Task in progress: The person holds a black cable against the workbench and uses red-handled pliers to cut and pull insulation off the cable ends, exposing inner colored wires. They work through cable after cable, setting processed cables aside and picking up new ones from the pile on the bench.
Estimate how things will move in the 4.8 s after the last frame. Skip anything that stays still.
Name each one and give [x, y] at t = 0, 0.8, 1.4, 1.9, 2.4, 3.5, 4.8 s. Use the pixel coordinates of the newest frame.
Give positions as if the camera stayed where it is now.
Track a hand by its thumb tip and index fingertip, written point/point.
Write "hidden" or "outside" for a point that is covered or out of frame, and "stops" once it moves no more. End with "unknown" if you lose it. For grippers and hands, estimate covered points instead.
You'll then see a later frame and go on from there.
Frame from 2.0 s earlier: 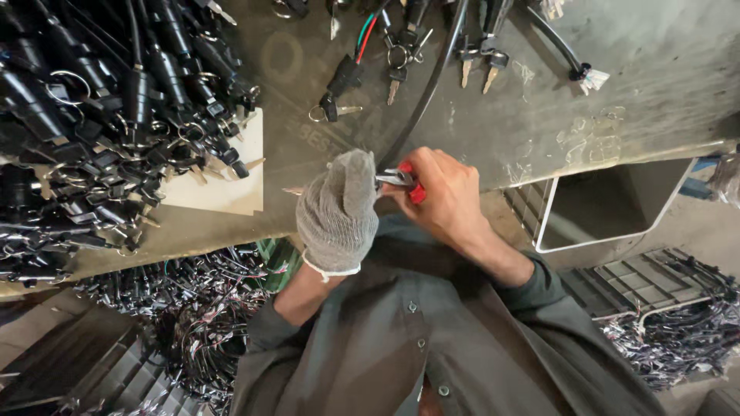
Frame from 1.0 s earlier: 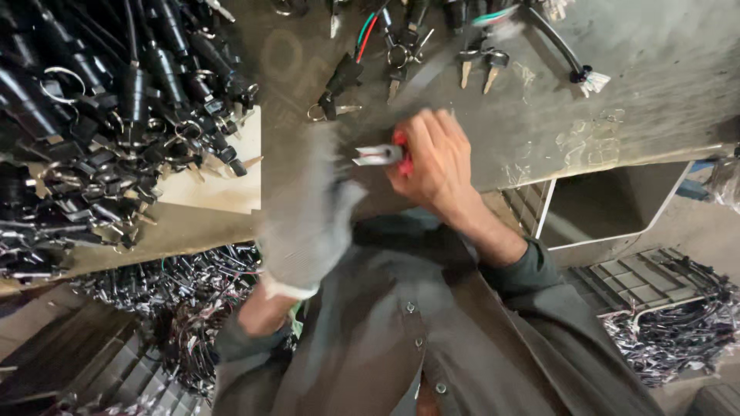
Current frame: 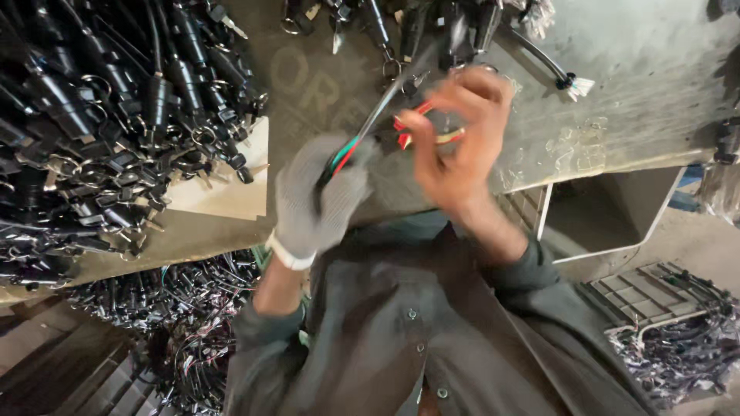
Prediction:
black ignition switch with cable and keys: [330, 173] [356, 202] [438, 247] [354, 181] [376, 171] [381, 175] [435, 227]
left hand: [349, 175]/[351, 155] [325, 211]/[343, 197] [463, 268]/[461, 235] [351, 193]/[370, 169] [370, 180]/[360, 161] [382, 189]/[372, 174] [480, 282]/[497, 267]
right hand: [400, 124]/[414, 100] [360, 221]/[366, 208] [706, 224]/[578, 274] [395, 177]/[383, 111] [396, 181]/[392, 155] [383, 189]/[383, 159] [580, 258]/[481, 206]

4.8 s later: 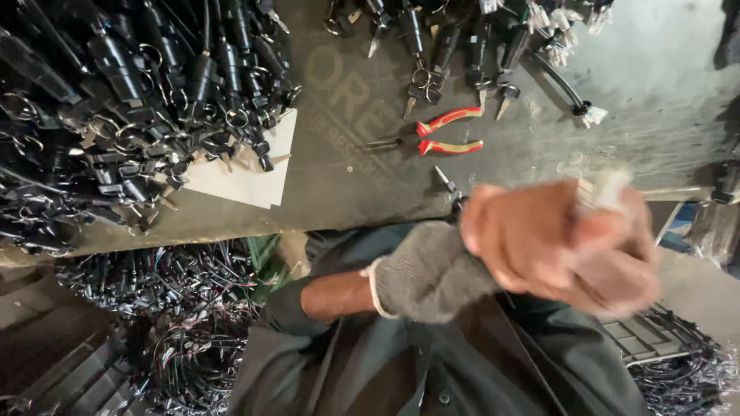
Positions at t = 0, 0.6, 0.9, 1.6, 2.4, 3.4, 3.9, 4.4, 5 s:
black ignition switch with cable and keys: [465, 220] [393, 161] [398, 173] [403, 178] [403, 184] [397, 189] [400, 199] [403, 193] [393, 192]
left hand: [494, 283]/[511, 270] [356, 146]/[364, 134] [393, 183]/[377, 152] [397, 194]/[380, 160] [403, 191]/[406, 189] [417, 212]/[412, 151] [400, 222]/[401, 172] [403, 210]/[404, 169] [397, 221]/[399, 169]
right hand: [612, 249]/[521, 197] [391, 182]/[405, 147] [403, 187]/[408, 158] [410, 178]/[397, 188] [408, 197]/[389, 184] [422, 157]/[448, 118] [420, 197]/[419, 173] [412, 183]/[418, 177] [425, 187]/[425, 177]

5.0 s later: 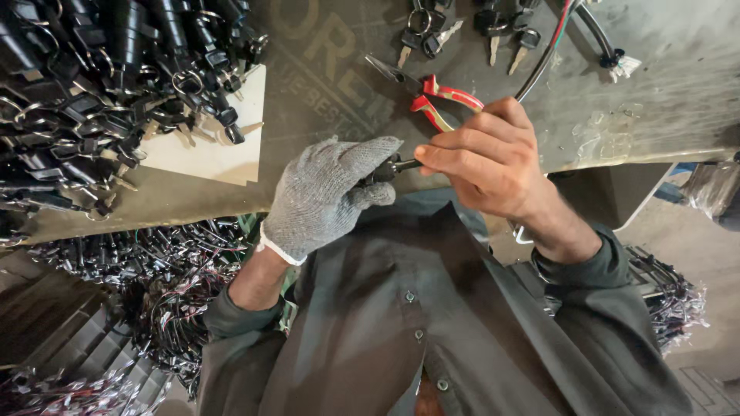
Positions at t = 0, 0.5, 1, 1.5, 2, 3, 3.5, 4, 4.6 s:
red-handled pliers: [428, 96] [428, 96] [428, 96] [428, 96] [428, 96] [445, 101] [409, 152] [409, 147] [420, 165]
black ignition switch with cable and keys: [384, 169] [379, 171] [370, 175] [384, 170] [381, 169] [368, 142] [371, 185] [362, 173] [381, 186]
left hand: [390, 200]/[391, 143] [389, 195]/[383, 145] [363, 151]/[381, 131] [373, 158]/[385, 136] [379, 167]/[377, 138] [362, 152]/[364, 133] [362, 180]/[358, 136] [390, 194]/[356, 129] [399, 194]/[368, 140]
right hand: [421, 161]/[422, 152] [422, 155]/[407, 153] [384, 176]/[404, 165] [386, 189]/[395, 178] [392, 184]/[391, 156] [435, 123]/[456, 80] [381, 148]/[400, 130] [397, 157]/[401, 122] [390, 161]/[426, 148]

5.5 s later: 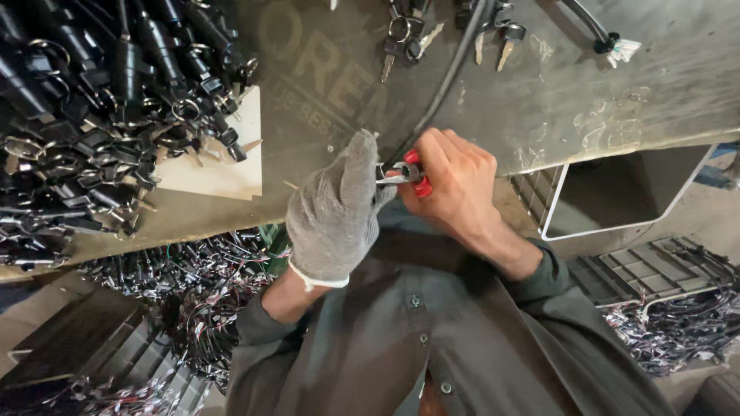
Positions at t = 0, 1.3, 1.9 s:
black ignition switch with cable and keys: [375, 179] [386, 201] [383, 201]
left hand: [384, 183]/[359, 134] [397, 229]/[400, 156] [386, 206]/[388, 150]
right hand: [401, 172]/[417, 154] [389, 180]/[404, 160] [382, 158]/[413, 147]

